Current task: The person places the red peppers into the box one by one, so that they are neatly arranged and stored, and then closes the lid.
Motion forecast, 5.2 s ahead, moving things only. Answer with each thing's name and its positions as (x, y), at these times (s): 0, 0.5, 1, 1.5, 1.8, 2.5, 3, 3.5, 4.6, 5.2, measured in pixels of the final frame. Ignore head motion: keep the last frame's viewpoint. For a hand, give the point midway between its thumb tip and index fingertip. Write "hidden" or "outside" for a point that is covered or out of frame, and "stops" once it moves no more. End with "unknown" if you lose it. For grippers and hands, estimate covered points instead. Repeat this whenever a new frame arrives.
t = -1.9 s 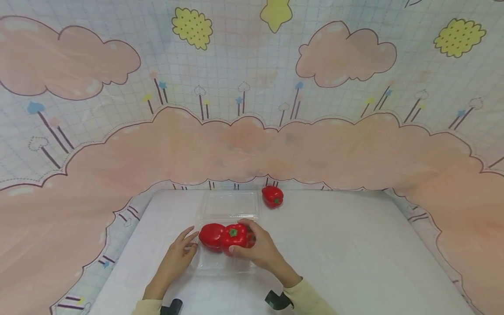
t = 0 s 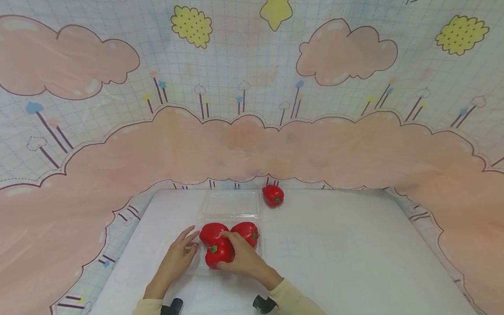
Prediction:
right hand: (214, 250) (211, 251) (212, 252) (211, 253) (210, 254) (208, 254) (206, 255) (215, 245) (243, 223) (258, 215)

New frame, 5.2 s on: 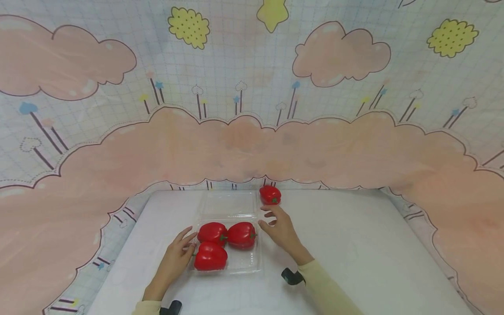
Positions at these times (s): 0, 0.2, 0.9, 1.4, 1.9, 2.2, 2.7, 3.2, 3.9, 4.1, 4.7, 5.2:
right hand: (255, 215) (259, 212) (269, 202) (269, 199) stops

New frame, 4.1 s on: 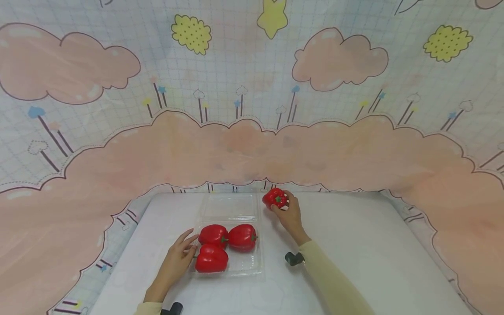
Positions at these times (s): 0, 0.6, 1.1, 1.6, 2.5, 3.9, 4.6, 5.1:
red bell pepper: (275, 199) (275, 200) (275, 202) (272, 207) (262, 221) (245, 241) (243, 245) (240, 250)
right hand: (273, 198) (273, 199) (273, 200) (269, 205) (260, 219) (240, 236) (233, 242) (229, 248)

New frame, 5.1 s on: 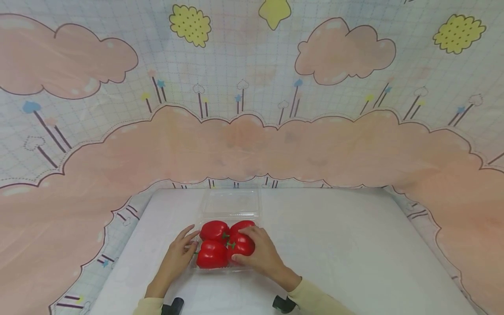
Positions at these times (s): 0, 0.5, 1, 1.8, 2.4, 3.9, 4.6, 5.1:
right hand: (230, 245) (229, 248) (229, 250) (232, 251) (237, 246) (252, 207) stops

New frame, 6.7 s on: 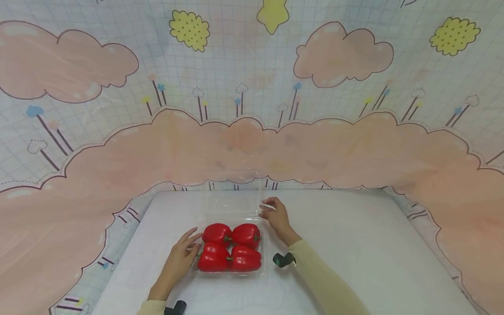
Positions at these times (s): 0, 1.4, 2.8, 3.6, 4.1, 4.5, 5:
red bell pepper: (214, 258) (214, 258) (214, 258) (218, 252) (221, 244) (223, 238) (223, 234)
red bell pepper: (246, 258) (246, 258) (246, 258) (249, 254) (251, 244) (252, 237) (252, 233)
clear plastic clamshell box: (231, 247) (233, 244) (234, 242) (233, 240) (235, 232) (235, 227) (236, 224)
red bell pepper: (217, 234) (217, 234) (217, 234) (220, 229) (222, 223) (223, 216) (224, 214)
red bell pepper: (246, 234) (246, 234) (246, 234) (248, 230) (250, 223) (250, 216) (250, 213)
left hand: (197, 239) (189, 222) (189, 195) (191, 204) (192, 207) (194, 211) (197, 218)
right hand: (258, 207) (260, 208) (263, 201) (263, 205) (262, 209) (261, 213) (261, 218)

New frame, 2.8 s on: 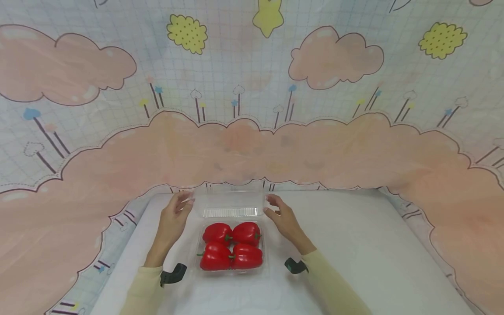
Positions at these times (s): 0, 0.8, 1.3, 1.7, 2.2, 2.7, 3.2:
red bell pepper: (216, 257) (216, 254) (219, 245) (221, 239) (221, 235) stops
red bell pepper: (247, 256) (247, 255) (249, 245) (249, 238) stops
clear plastic clamshell box: (232, 243) (231, 241) (233, 233) (233, 228) stops
red bell pepper: (217, 234) (218, 230) (220, 225) (221, 218) stops
red bell pepper: (246, 233) (246, 231) (247, 224) (248, 217) stops
left hand: (186, 197) (188, 205) (190, 209) (192, 213) (195, 219) (195, 226) (195, 234)
right hand: (260, 202) (261, 206) (260, 210) (259, 214) (258, 219) (258, 226) (259, 231)

